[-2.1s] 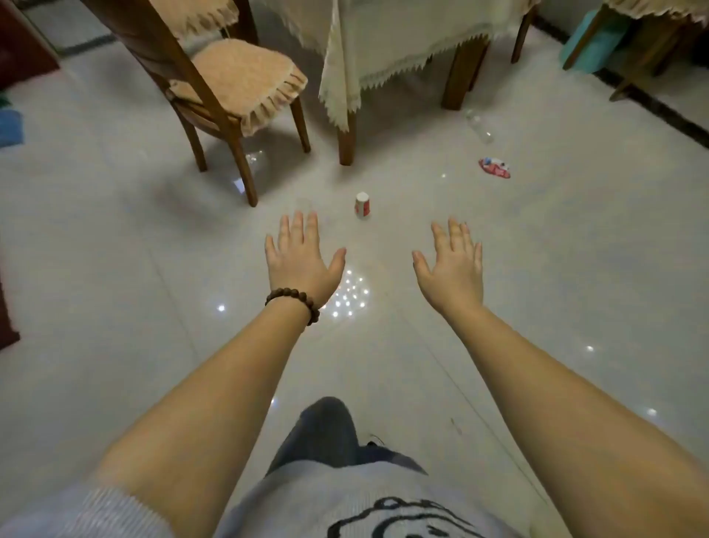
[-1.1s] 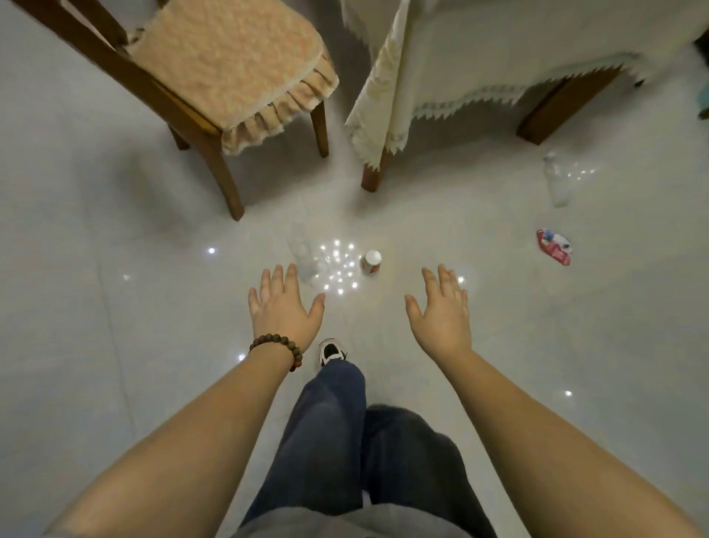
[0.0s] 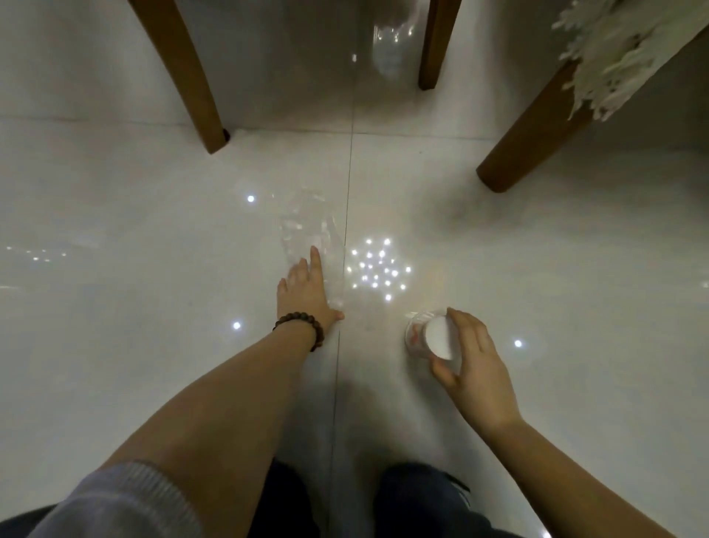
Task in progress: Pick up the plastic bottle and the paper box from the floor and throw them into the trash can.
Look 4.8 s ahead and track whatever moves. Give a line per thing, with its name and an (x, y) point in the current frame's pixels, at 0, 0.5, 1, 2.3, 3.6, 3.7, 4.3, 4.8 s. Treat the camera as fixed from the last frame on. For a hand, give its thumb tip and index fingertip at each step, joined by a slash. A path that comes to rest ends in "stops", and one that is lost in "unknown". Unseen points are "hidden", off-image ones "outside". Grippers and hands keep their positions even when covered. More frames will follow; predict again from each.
red and white paper cup: (432, 336) (459, 297) hidden hidden hidden hidden hidden outside
clear plastic wrapper: (310, 235) (303, 269) hidden hidden hidden hidden outside outside
left hand: (343, 311)/(311, 249) (258, 267)/(256, 249) unknown
right hand: (429, 358)/(446, 312) (448, 336)/(496, 227) unknown

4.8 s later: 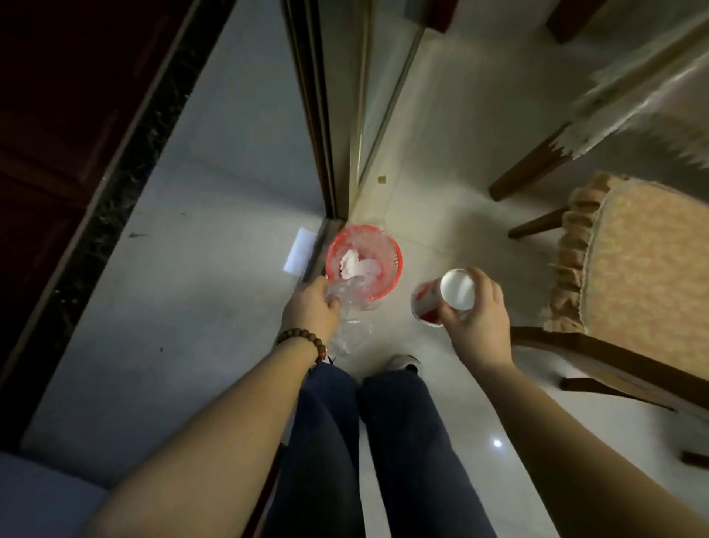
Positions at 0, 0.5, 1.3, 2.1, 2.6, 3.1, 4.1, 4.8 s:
red and white paper cup: (443, 296) (418, 267) (361, 255) (370, 263) (370, 263) (370, 263) hidden hidden
clear plastic wrapper: (350, 311) (365, 257) hidden hidden hidden hidden hidden hidden
left hand: (330, 294)/(330, 294) (356, 253)/(350, 246) (338, 260)/(320, 242) (355, 240)/(332, 216) (432, 263)/(406, 207) (589, 454)/(606, 384) outside outside
right hand: (436, 298)/(468, 268) (415, 271)/(437, 252) (358, 262)/(370, 243) (380, 241)/(401, 217) (498, 280)/(537, 255) (620, 530)/outside outside outside

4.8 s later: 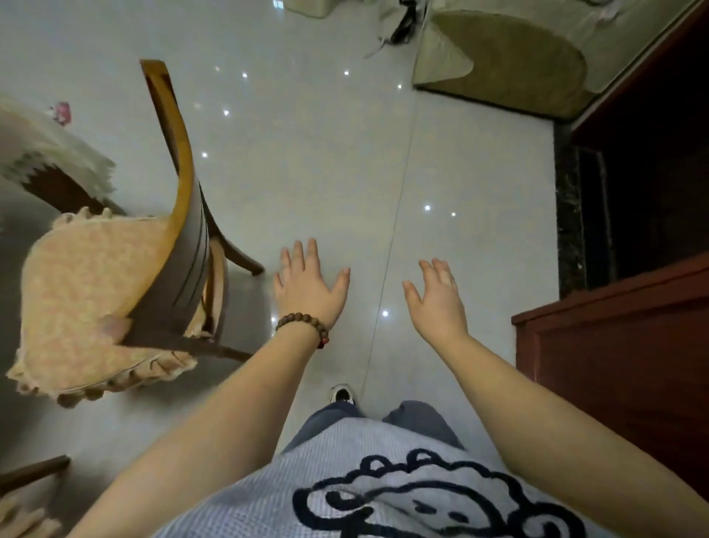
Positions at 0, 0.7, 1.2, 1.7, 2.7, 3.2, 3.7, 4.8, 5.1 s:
crushed red and white paper box: (61, 112) (61, 112) (61, 112) (61, 112) (61, 112) (61, 112) (61, 112) (48, 115) (27, 87)
clear plastic bottle: hidden outside outside outside outside outside outside (1, 147) outside
left hand: (343, 266)/(308, 237) (274, 50)/(240, 48) (161, 15)/(129, 24) outside outside outside outside (49, 119)/(53, 121) (28, 92)/(36, 95)
right hand: (409, 279)/(423, 260) (343, 35)/(346, 29) outside outside outside outside outside (10, 141)/outside outside

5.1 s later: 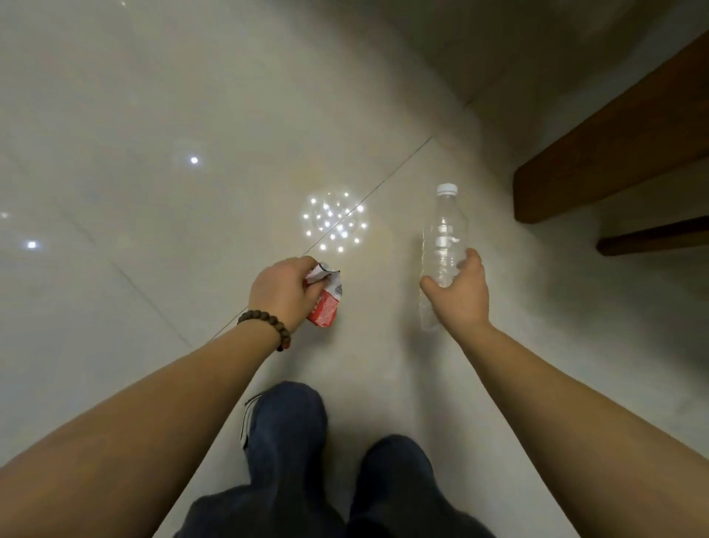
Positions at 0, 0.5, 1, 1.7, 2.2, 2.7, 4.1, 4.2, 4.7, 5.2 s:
crushed red and white paper box: (325, 296) hidden hidden hidden hidden hidden hidden hidden outside outside
clear plastic bottle: (444, 255) hidden hidden hidden hidden hidden hidden outside outside outside

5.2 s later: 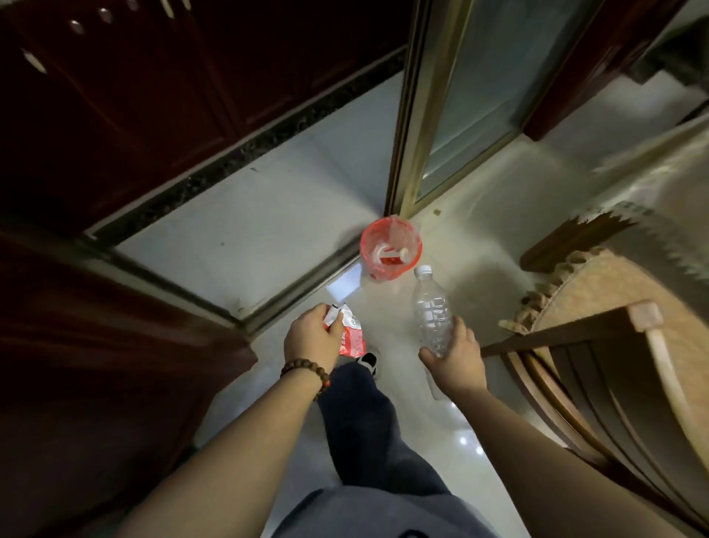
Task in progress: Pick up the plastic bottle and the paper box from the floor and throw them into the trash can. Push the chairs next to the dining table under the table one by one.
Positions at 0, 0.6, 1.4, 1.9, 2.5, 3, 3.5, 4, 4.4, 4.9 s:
crushed red and white paper box: (348, 332) (381, 232) (379, 235) (379, 235) (379, 235) hidden hidden hidden hidden hidden
clear plastic bottle: (433, 325) (426, 254) (392, 236) (387, 245) hidden hidden hidden hidden hidden hidden
wooden chair with peach cushion: (615, 361) (615, 361) (615, 361) (615, 361) (615, 361) (615, 361) (615, 361) (615, 361) (621, 369) (620, 375)
left hand: (337, 313)/(333, 323) (374, 222)/(372, 227) (373, 225)/(366, 219) (367, 232)/(356, 222) (395, 178)/(386, 161) (474, 199)/(477, 172) (537, 392)/(538, 342) outside (672, 479)/outside (664, 419)/(676, 405)
right hand: (421, 350)/(450, 320) (417, 267)/(437, 253) (388, 250)/(405, 239) (376, 243)/(393, 240) (412, 192)/(433, 185) (485, 227)/(520, 226) (560, 459)/(615, 463) outside outside outside

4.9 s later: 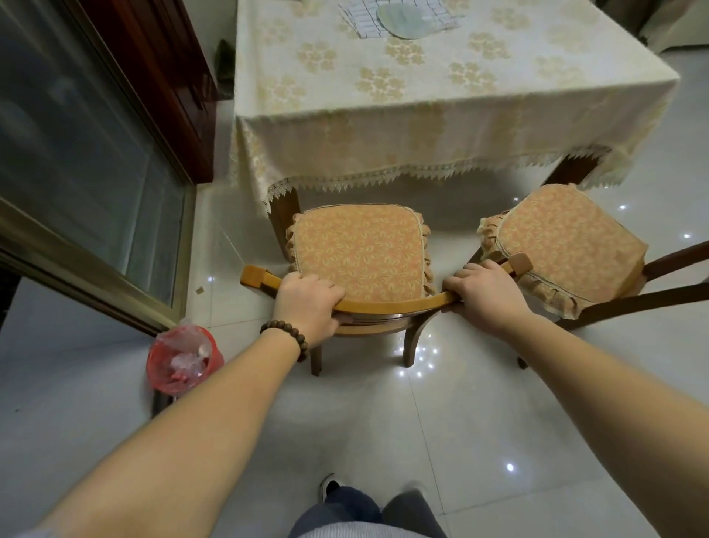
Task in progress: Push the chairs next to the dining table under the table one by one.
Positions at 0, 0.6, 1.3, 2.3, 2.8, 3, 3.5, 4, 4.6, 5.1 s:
wooden chair with peach cushion: (363, 277) (370, 232) (357, 170) (356, 98) stops
left hand: (338, 315)/(335, 301) (346, 233)/(345, 222) (320, 144)/(318, 138) (318, 81)/(279, 88) (321, 80)/(280, 62) (318, 78)/(279, 61) (331, 93)/(306, 73) (433, 151)/(422, 126) (637, 273)/(625, 239) outside
right hand: (440, 301)/(445, 292) (443, 218)/(446, 210) (397, 136)/(400, 134) (377, 89)/(388, 74) (386, 79)/(397, 57) (382, 78)/(392, 60) (393, 86)/(404, 68) (462, 163)/(484, 151) (660, 321)/(694, 324) outside

